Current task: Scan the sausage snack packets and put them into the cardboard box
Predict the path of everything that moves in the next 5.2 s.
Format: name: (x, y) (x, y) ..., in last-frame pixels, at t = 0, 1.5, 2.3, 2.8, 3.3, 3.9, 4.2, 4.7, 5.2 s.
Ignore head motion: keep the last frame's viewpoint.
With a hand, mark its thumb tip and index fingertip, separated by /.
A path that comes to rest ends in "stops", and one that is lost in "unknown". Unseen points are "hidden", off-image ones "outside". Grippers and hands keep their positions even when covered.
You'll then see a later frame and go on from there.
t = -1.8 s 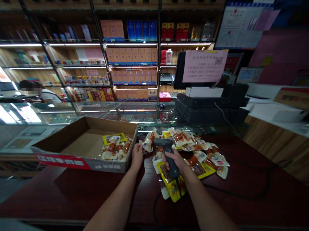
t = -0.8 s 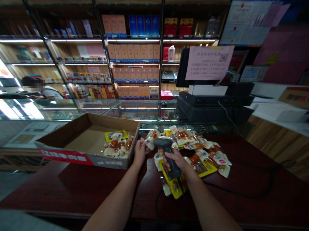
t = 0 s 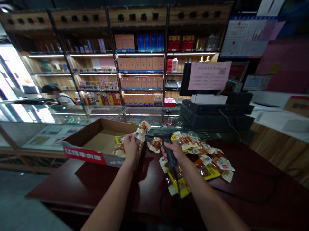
black handheld barcode scanner: (168, 148) (174, 152) (176, 151) (177, 150) (180, 148) (178, 149) (173, 146) (158, 146) (177, 148)
white sausage snack packet: hidden (157, 143) (156, 139) (156, 138) (159, 138) (159, 137) (145, 131) hidden hidden
left hand: (135, 134)/(135, 135) (154, 144)/(150, 144) (154, 142)/(154, 138) (157, 143)/(155, 139) (157, 144)/(157, 139) (158, 143)/(158, 138) (144, 137)/(144, 132) (124, 138)/(121, 135) (159, 146)/(153, 145)
right hand: (164, 143)/(163, 145) (171, 149)/(171, 153) (173, 148)/(172, 150) (173, 148)/(174, 150) (177, 146)/(177, 151) (175, 147)/(175, 148) (170, 144)/(169, 144) (155, 142)/(153, 141) (173, 145)/(174, 148)

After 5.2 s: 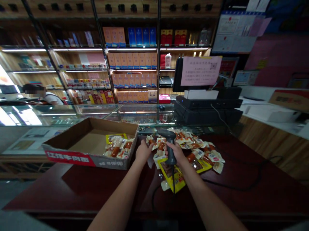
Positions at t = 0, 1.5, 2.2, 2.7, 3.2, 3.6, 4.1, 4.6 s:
black handheld barcode scanner: (169, 144) (173, 148) (172, 148) (162, 145) (156, 146) (174, 146) (175, 149) (172, 152)
white sausage snack packet: (152, 142) (147, 134) (148, 135) (128, 133) hidden hidden hidden hidden
white sausage snack packet: hidden hidden hidden hidden hidden (161, 145) (159, 142) (149, 139)
left hand: (152, 143)/(147, 142) (143, 135)/(142, 135) (144, 137)/(143, 136) (127, 136)/(125, 139) (106, 143)/(98, 143) (151, 143)/(148, 140) (161, 150)/(157, 147) (152, 142)/(149, 138)
right hand: (166, 142)/(167, 144) (169, 147)/(169, 149) (169, 147)/(169, 149) (158, 142)/(156, 141) (152, 144)/(150, 143) (170, 143)/(171, 146) (171, 148)/(171, 149) (169, 153)/(166, 150)

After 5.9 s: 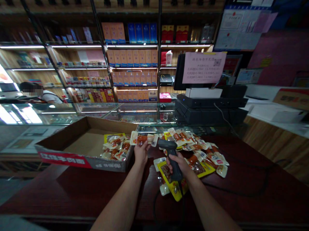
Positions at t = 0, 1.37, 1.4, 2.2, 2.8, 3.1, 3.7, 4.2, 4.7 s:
black handheld barcode scanner: (171, 157) (174, 155) (174, 155) (173, 157) (173, 158) (173, 157) (169, 151) (146, 148) (166, 152)
white sausage snack packet: (159, 166) (159, 166) (161, 167) (156, 152) (150, 152) (150, 151) (145, 140) hidden hidden
left hand: (148, 141)/(144, 139) (158, 162)/(157, 159) (158, 162)/(157, 160) (155, 149)/(154, 145) (152, 146)/(151, 146) (152, 146)/(150, 147) (148, 140)/(148, 136) (114, 136)/(108, 127) (151, 152)/(151, 150)
right hand: (169, 155)/(167, 154) (171, 153)/(170, 153) (172, 153)/(171, 154) (169, 156)/(168, 155) (169, 156)/(168, 154) (169, 156)/(168, 155) (165, 148)/(164, 148) (140, 146)/(138, 144) (161, 151)/(159, 148)

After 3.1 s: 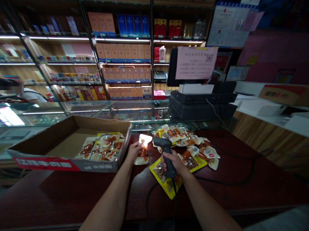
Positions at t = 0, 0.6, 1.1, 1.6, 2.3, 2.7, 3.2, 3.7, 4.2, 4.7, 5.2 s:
black handheld barcode scanner: (166, 153) (162, 148) (137, 146) (159, 149) (172, 155) (170, 157) (170, 158) (169, 157) (149, 149) (148, 152) (190, 149)
white sausage snack packet: (143, 149) (137, 138) hidden hidden hidden hidden hidden hidden hidden hidden hidden
yellow snack packet: (166, 178) (166, 178) (166, 178) (166, 178) (149, 155) (148, 153) (147, 152) (148, 150) (101, 134) (89, 150) (89, 150)
left hand: (145, 144)/(144, 145) (140, 137)/(140, 134) (105, 135)/(97, 126) (145, 150)/(144, 147) (145, 146)/(142, 148) (146, 148)/(143, 144) (144, 147)/(143, 145) (144, 144)/(141, 141) (93, 129)/(87, 126) (113, 131)/(108, 125) (167, 137)/(162, 135)
right hand: (162, 152)/(161, 151) (158, 146)/(157, 145) (131, 145)/(130, 142) (153, 148)/(152, 145) (168, 155)/(166, 153) (166, 157)/(165, 156) (166, 158)/(165, 157) (166, 156)/(165, 156) (145, 148)/(142, 144) (143, 152)/(141, 148) (186, 148)/(184, 150)

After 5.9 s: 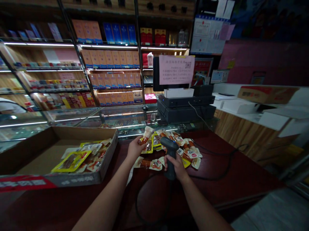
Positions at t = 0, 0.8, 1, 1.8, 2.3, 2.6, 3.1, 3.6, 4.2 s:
black handheld barcode scanner: (171, 155) (166, 160) (166, 161) (149, 154) (136, 158) (158, 154) (167, 155) (164, 156) (157, 163)
white sausage snack packet: (145, 137) (140, 149) (141, 150) (100, 139) (81, 151) hidden hidden hidden hidden
yellow snack packet: (149, 145) (149, 145) (149, 145) (149, 145) (149, 145) (149, 145) (142, 148) (139, 147) (140, 141)
left hand: (146, 144)/(143, 137) (140, 157)/(140, 150) (140, 157)/(140, 151) (103, 144)/(99, 138) (89, 146)/(86, 144) (129, 149)/(128, 145) (142, 152)/(138, 152) (136, 149)/(133, 149) (137, 146)/(138, 142)
right hand: (167, 155)/(165, 150) (161, 160)/(161, 158) (161, 160)/(161, 159) (144, 154)/(145, 158) (130, 158)/(132, 159) (153, 154)/(153, 153) (163, 154)/(162, 152) (159, 155)/(159, 153) (151, 163)/(151, 160)

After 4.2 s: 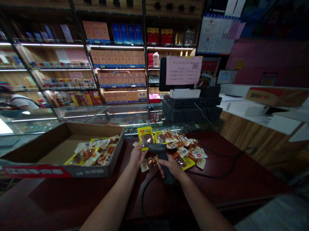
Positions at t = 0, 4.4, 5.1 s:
black handheld barcode scanner: (163, 160) (120, 134) (152, 141)
yellow snack packet: (146, 139) (129, 143) (129, 143)
right hand: (158, 160)/(157, 157) (111, 139)/(116, 134) (145, 140)/(148, 138)

